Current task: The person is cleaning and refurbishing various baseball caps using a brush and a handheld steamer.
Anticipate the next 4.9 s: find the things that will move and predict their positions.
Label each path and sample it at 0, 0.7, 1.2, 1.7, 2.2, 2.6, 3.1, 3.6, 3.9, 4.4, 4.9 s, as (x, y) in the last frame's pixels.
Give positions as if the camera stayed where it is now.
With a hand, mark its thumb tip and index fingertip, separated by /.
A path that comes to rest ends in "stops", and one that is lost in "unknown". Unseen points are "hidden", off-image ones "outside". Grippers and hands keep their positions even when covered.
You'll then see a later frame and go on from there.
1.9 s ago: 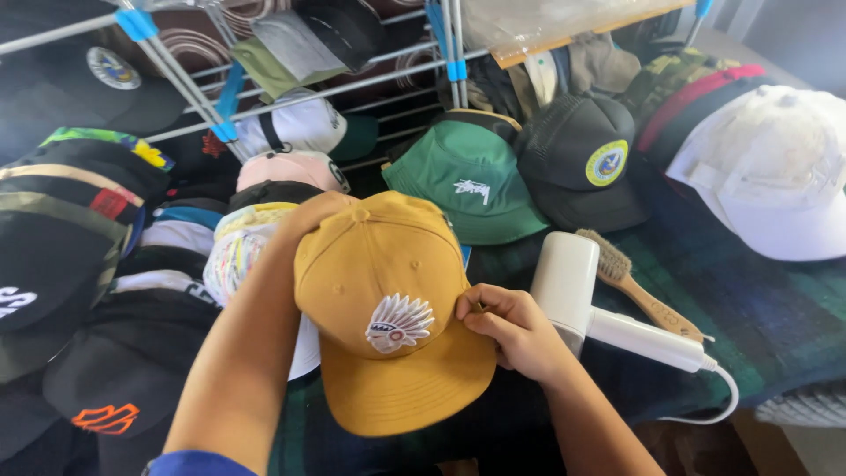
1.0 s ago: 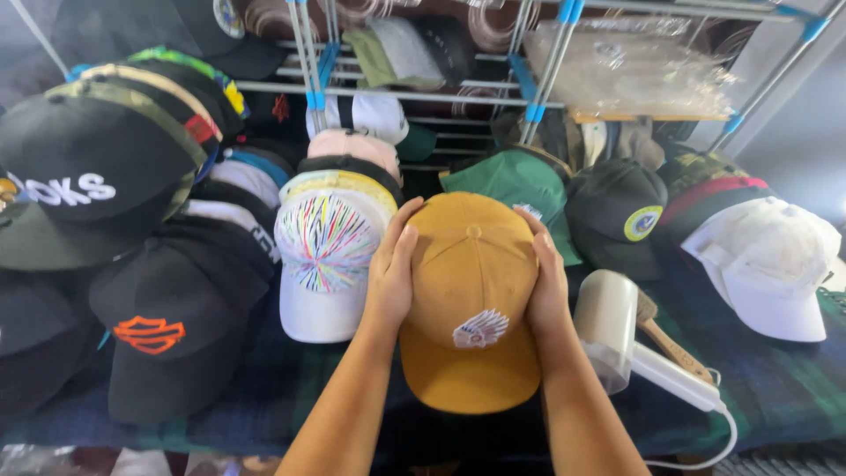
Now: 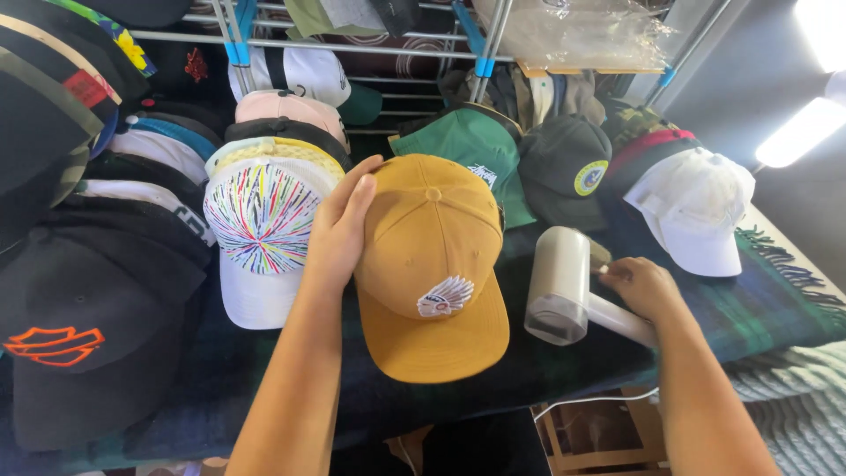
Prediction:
mustard yellow baseball cap: (431, 262) (412, 262) (417, 260) (421, 272) (414, 262) (412, 263) (428, 261) (423, 262) (427, 262) (428, 266) (427, 268)
wooden bristle brush: (604, 266) (447, 212) (351, 144) (292, 216) (456, 142) (471, 155) (429, 137) (470, 151) (538, 271) (536, 296) (590, 273)
left hand: (369, 183)/(381, 160) (329, 183)/(370, 167) (288, 190)/(356, 164) (282, 188)/(347, 164) (268, 192)/(336, 156) (289, 190)/(359, 163) (349, 198)/(373, 171) stops
right hand: (604, 275)/(612, 267) (499, 171)/(463, 172) (403, 104)/(372, 125) (317, 181)/(316, 206) (485, 111)/(475, 133) (529, 141)/(479, 138) (486, 172)/(474, 169) (508, 211)/(495, 167) (553, 307)/(541, 266) (552, 340)/(536, 281) (587, 343)/(592, 276)

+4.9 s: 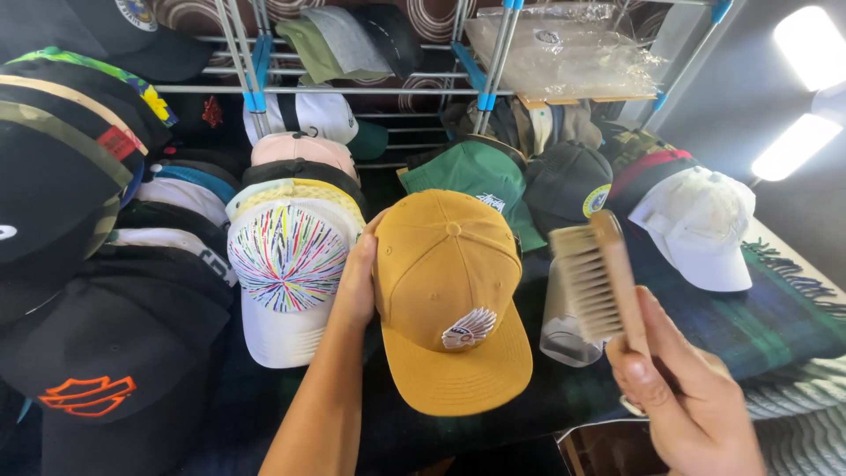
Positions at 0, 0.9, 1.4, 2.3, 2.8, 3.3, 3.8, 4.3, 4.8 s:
wooden bristle brush: (613, 294) (428, 179) (537, 246) (541, 363) (552, 397) (439, 395) (405, 362) (572, 296) (604, 251)
left hand: (372, 236)/(396, 208) (347, 235)/(380, 199) (370, 231)/(403, 209) (366, 232)/(395, 215) stops
right hand: (614, 361)/(612, 296) (453, 182)/(446, 183) (561, 262)/(540, 248) (548, 422)/(546, 346) (588, 465)/(561, 407) (487, 418)/(454, 399) (452, 399)/(416, 369) (633, 304)/(598, 301) (638, 290)/(622, 274)

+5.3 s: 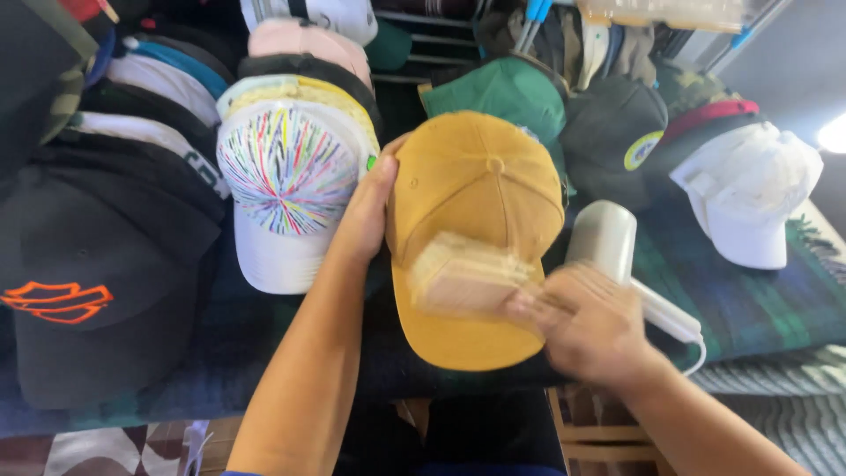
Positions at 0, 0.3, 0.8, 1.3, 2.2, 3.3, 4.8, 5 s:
mustard yellow baseball cap: (473, 231) (476, 240) (471, 238) (474, 238) (474, 235) (471, 230) (477, 242) (491, 239)
wooden bristle brush: (482, 280) (505, 205) (506, 192) (583, 192) (527, 124) (495, 366) (686, 272) (686, 272)
white handheld steamer: (605, 246) (605, 246) (605, 246) (605, 246) (605, 246) (605, 246) (615, 277) (682, 292)
left hand: (394, 157)/(424, 133) (393, 160)/(421, 136) (366, 154)/(419, 135) (380, 151)/(427, 131) (383, 154)/(427, 134) (366, 151)/(423, 136) (396, 163)/(420, 133) (461, 265)/(431, 170)
right hand: (555, 288)/(512, 290) (585, 259)/(528, 225) (605, 232)/(520, 195) (585, 251)/(595, 211) (568, 175)/(549, 146) (534, 409)/(522, 403) (626, 324)/(626, 310) (646, 339)/(639, 336)

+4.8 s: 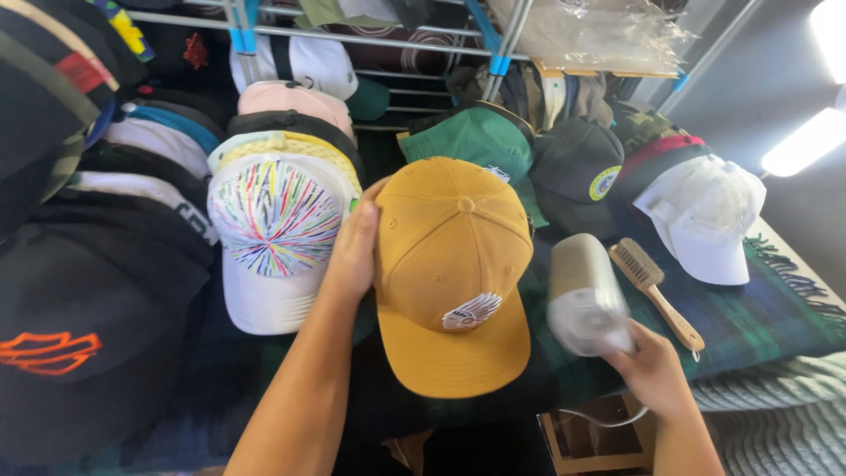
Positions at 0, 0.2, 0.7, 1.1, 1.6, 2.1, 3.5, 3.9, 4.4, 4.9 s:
mustard yellow baseball cap: (453, 271) (463, 267) (463, 267) (419, 272) (397, 270) (393, 274) (399, 271) (398, 265) (395, 275) (395, 281)
white handheld steamer: (588, 297) (646, 310) (266, 354) (325, 276) (370, 99) (462, 71) (490, 75) (485, 79) (518, 90) (591, 103)
left hand: (371, 201)/(393, 174) (432, 291)/(401, 206) (327, 440)/(246, 353) (337, 320)/(264, 244) (405, 160)/(357, 115) (495, 81)/(431, 68) (520, 108)/(431, 110) (504, 116)/(415, 112) (504, 127)/(441, 83) (552, 144)/(513, 116)
right hand: (603, 343)/(603, 330) (620, 355)/(614, 352) (573, 210)/(553, 233) (471, 222)/(487, 221) (457, 229)/(463, 229) (450, 227)/(448, 220) (460, 232)/(457, 226) (456, 235)/(454, 228) (458, 238)/(456, 232) (463, 238)/(461, 241)

